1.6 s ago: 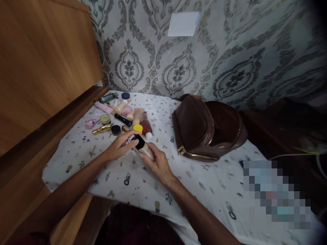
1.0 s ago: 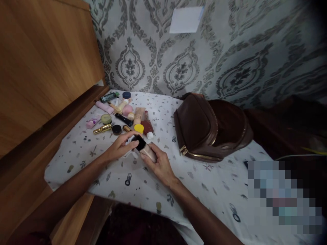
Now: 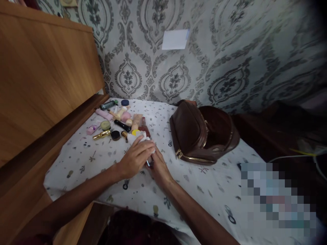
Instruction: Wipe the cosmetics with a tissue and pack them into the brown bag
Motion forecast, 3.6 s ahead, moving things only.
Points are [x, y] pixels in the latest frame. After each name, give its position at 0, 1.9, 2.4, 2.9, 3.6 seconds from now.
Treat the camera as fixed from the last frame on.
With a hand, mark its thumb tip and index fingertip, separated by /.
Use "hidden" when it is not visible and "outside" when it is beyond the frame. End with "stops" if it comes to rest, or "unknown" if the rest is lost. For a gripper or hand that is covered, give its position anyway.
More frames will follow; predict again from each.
foundation bottle with black cap: [149, 159] [161, 143] [155, 150] [156, 153] [159, 161]
white tissue: [144, 139] [158, 155] [153, 146] [158, 143] [163, 154]
left hand: [148, 152]/[157, 148] [162, 172]/[177, 162] [152, 139]/[158, 127] [156, 142]/[166, 133] [158, 157]/[169, 143]
right hand: [148, 146]/[145, 145] [159, 147]/[157, 148] [157, 140]/[155, 140] [156, 142]/[153, 143] [158, 142]/[154, 143]

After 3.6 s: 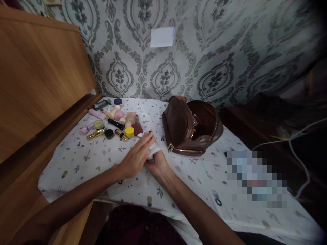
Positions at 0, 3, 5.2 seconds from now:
white tissue: [153, 146] [164, 166] [115, 125]
left hand: [148, 150]/[157, 136] [159, 170]/[169, 165] [111, 126]/[117, 123]
right hand: [149, 136]/[146, 138] [213, 121]/[206, 120] [132, 138]/[132, 127]

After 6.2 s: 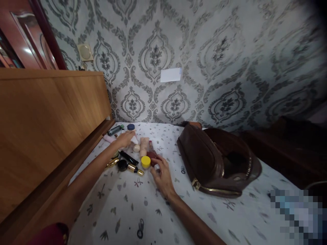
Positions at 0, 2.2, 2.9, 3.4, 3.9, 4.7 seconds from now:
white tissue: [134, 140] hidden [132, 133] [130, 130] [131, 137] [176, 180]
red-brown bottle with white cap: [153, 158] [153, 158] [153, 158] [153, 158] [161, 162] [179, 172]
cream tube with white cap: [127, 138] [127, 138] [128, 139] [131, 141] [130, 147] [130, 147]
left hand: [131, 142]/[136, 134] [130, 132]/[129, 129] [133, 137]/[132, 129] [133, 134]/[133, 127] [134, 141]/[132, 137] [180, 199]/[195, 187]
right hand: [151, 166]/[150, 160] [154, 167]/[152, 162] [156, 168]/[155, 159] [155, 168]/[155, 157] [170, 159]/[173, 155] [184, 160]/[175, 164]

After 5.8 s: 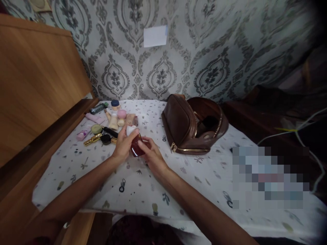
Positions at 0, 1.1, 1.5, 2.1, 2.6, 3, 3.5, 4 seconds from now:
white tissue: [131, 131] [136, 136] [137, 138] [136, 139] [133, 138] [136, 139] [143, 142] [132, 138]
red-brown bottle with white cap: [136, 145] [135, 147] [142, 138] [143, 146] [136, 144] [139, 139] [145, 134] [143, 147]
right hand: [140, 140]/[140, 138] [135, 145]/[133, 140] [143, 137]/[142, 135] [145, 134]/[138, 143] [138, 142]/[138, 141] [143, 136]/[139, 139] [149, 133]/[147, 132] [141, 135]/[138, 147]

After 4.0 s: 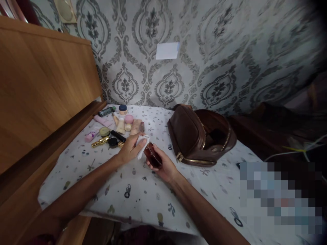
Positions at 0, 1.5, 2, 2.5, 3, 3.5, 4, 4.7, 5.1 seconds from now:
white tissue: [142, 145] hidden [162, 159] [149, 143] [161, 156] [164, 162] [157, 150] [147, 136] [142, 153]
red-brown bottle with white cap: [152, 154] hidden [159, 144] [156, 149] [159, 146] [158, 148] [161, 148] [157, 150] [156, 157]
left hand: [146, 138]/[146, 142] [153, 161]/[167, 151] [154, 165]/[169, 159] [149, 148]/[151, 134] [154, 163]/[168, 154] [158, 170]/[172, 162] [152, 159]/[164, 148] [150, 135]/[152, 128] [156, 134]/[151, 143]

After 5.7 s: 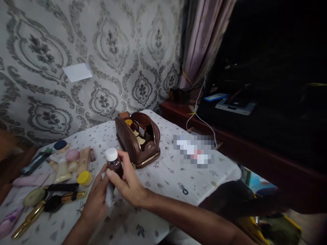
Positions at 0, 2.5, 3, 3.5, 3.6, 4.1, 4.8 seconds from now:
white tissue: [109, 192] hidden hidden [129, 191] stops
right hand: [107, 172]/[110, 154] [149, 134]/[149, 138] stops

